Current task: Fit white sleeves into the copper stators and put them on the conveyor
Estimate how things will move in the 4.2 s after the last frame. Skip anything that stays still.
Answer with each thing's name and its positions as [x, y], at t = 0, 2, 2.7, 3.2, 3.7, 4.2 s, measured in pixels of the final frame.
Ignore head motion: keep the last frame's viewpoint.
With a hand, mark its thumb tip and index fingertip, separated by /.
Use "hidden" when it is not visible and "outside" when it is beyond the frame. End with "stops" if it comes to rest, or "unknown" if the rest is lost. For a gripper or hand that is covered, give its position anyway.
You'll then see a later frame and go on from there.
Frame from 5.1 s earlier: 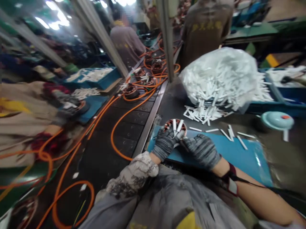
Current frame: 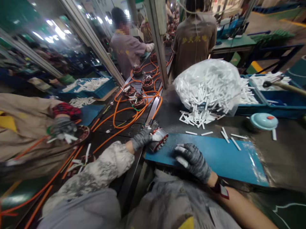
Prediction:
copper stator with orange cable: [157, 139] [178, 137] [179, 137] [181, 135] stops
left hand: [161, 138]/[161, 134] [177, 139]/[172, 139] [185, 135]/[187, 124] [179, 143]/[182, 136] [182, 139]/[187, 133] [185, 139]/[187, 131]
right hand: [179, 157]/[175, 150] [177, 141]/[177, 140] [188, 149]/[184, 140] [183, 139]/[176, 134] [186, 138]/[180, 138] [185, 137]/[183, 134]

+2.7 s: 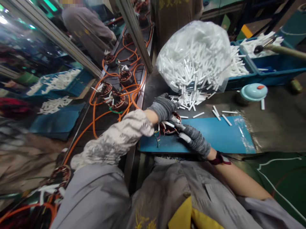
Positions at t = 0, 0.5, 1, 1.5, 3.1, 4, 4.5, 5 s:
copper stator with orange cable: [170, 123] [172, 122] [172, 121] [170, 120] [164, 127] [164, 125] [166, 127] [131, 146]
white sleeve: hidden hidden hidden hidden hidden [174, 130] [172, 134] [137, 147]
left hand: [175, 120]/[176, 108] [171, 130]/[173, 122] [172, 126]/[177, 119] [177, 124]/[177, 116] [173, 135]/[171, 121] [167, 135]/[170, 129] [174, 138]/[173, 132] [138, 154]/[134, 148]
right hand: [180, 134]/[175, 126] [174, 125]/[166, 121] [176, 124]/[171, 124] [175, 123]/[173, 120] unknown

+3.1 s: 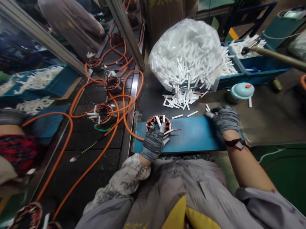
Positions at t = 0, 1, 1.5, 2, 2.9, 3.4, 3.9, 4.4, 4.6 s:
copper stator with orange cable: [158, 128] [158, 126] [160, 128] [124, 150] [93, 189] [74, 213] hidden hidden hidden
copper stator with orange cable: [104, 114] [104, 114] [104, 114] [104, 114] [96, 127] [94, 127] [159, 130] [165, 129] [168, 129]
white sleeve: hidden [169, 130] [167, 134] [130, 150] hidden hidden hidden hidden hidden
left hand: [168, 136]/[165, 121] [161, 136]/[164, 129] [169, 138]/[168, 133] [132, 158]/[127, 151] [112, 128]/[101, 127] [97, 116]/[94, 121] [156, 118]/[160, 122] [167, 118]/[168, 113] [161, 124]/[157, 122]

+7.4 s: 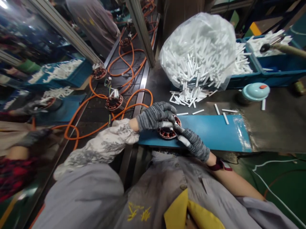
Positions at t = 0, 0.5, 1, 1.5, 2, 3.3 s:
white sleeve: [226, 118] [226, 118] [226, 118] [226, 118] [224, 116] [179, 125]
left hand: [174, 123]/[177, 119] [169, 125]/[175, 120] [176, 129]/[177, 125] [157, 135]/[169, 120] [170, 135]/[168, 119] [171, 138]/[172, 128]
right hand: [178, 137]/[172, 127] [175, 132]/[171, 131] [175, 129]/[176, 126] [174, 144]/[171, 142] [223, 114]/[225, 117] [182, 123]/[183, 132]

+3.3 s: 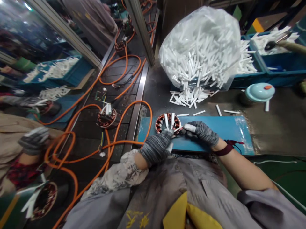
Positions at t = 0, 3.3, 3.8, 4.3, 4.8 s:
copper stator with orange cable: [168, 126] [46, 171] [38, 193] stops
copper stator with orange cable: [107, 117] [107, 117] [90, 135] [140, 132] [167, 131]
left hand: [170, 141]/[172, 130] [86, 151]/[68, 150] [105, 128]/[101, 121] unknown
right hand: [182, 125]/[183, 134] [198, 132]/[198, 130] [196, 134]/[195, 131] stops

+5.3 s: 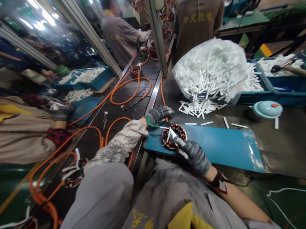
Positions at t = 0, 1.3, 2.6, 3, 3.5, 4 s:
copper stator with orange cable: [174, 137] [179, 135] stops
right hand: [179, 148]/[174, 138] [187, 135]/[181, 132] [183, 135]/[179, 135] [195, 136]/[194, 130] [192, 136]/[185, 132] [188, 140]/[181, 136]

